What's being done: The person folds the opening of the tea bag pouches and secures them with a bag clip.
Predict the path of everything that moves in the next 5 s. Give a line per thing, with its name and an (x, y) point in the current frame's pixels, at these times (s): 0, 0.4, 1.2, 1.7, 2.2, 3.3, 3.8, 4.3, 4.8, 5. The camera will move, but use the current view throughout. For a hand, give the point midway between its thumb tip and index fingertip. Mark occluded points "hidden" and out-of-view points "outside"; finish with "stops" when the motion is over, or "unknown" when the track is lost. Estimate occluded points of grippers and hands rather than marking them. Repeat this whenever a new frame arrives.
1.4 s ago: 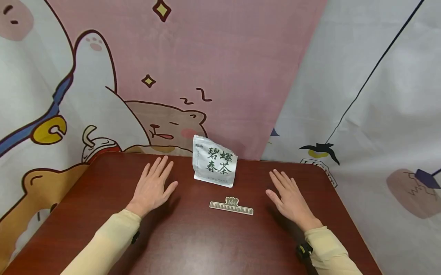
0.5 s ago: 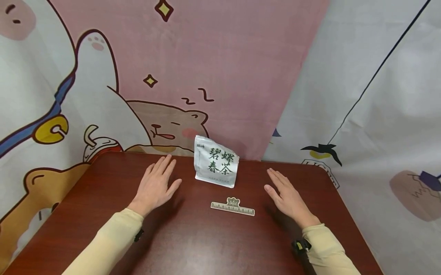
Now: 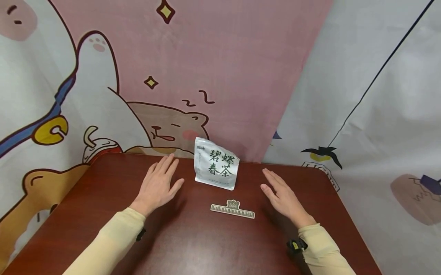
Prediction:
left hand: (184, 170) (187, 168) (194, 163) (199, 160) (202, 158) (212, 150) (214, 148) (217, 146) (220, 145) (221, 146)
right hand: (268, 178) (265, 175) (258, 171) (256, 169) (253, 167) (248, 163) (246, 161) (245, 160) stops

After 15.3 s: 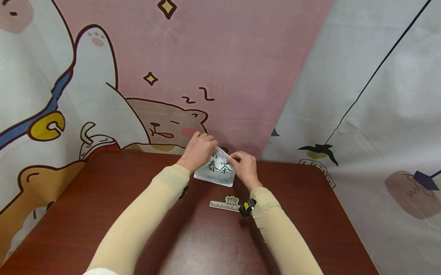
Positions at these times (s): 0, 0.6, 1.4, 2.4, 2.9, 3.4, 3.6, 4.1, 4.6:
right hand: (233, 159) (233, 160) (235, 160) (240, 163) (243, 167) (243, 173) (242, 176) (239, 186) (238, 196)

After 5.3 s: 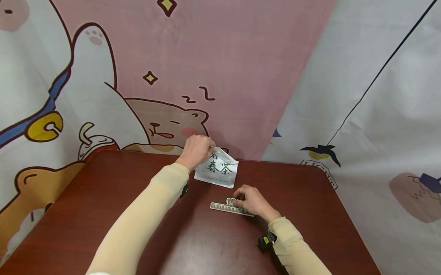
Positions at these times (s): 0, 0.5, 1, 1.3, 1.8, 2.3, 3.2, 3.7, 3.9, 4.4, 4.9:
long bag clip with crown-shaped handle: (232, 209) (232, 209) (232, 209) (232, 209) (233, 210) (235, 206) (238, 200) (240, 195) (240, 194) (241, 190) (242, 187)
right hand: (239, 202) (240, 203) (240, 204) (240, 205) (242, 206) (241, 202) (244, 197) (248, 192) (248, 190) (249, 187) (250, 185)

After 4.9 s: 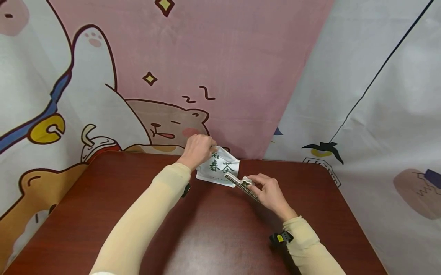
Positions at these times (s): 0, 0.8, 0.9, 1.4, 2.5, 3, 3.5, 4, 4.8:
long bag clip with crown-shaped handle: (244, 186) (247, 182) (246, 181) (249, 178) (252, 173) (254, 172) (252, 171) (251, 169) (248, 167)
right hand: (252, 184) (255, 179) (255, 179) (257, 175) (261, 170) (263, 168) (262, 168) (260, 166) (257, 165)

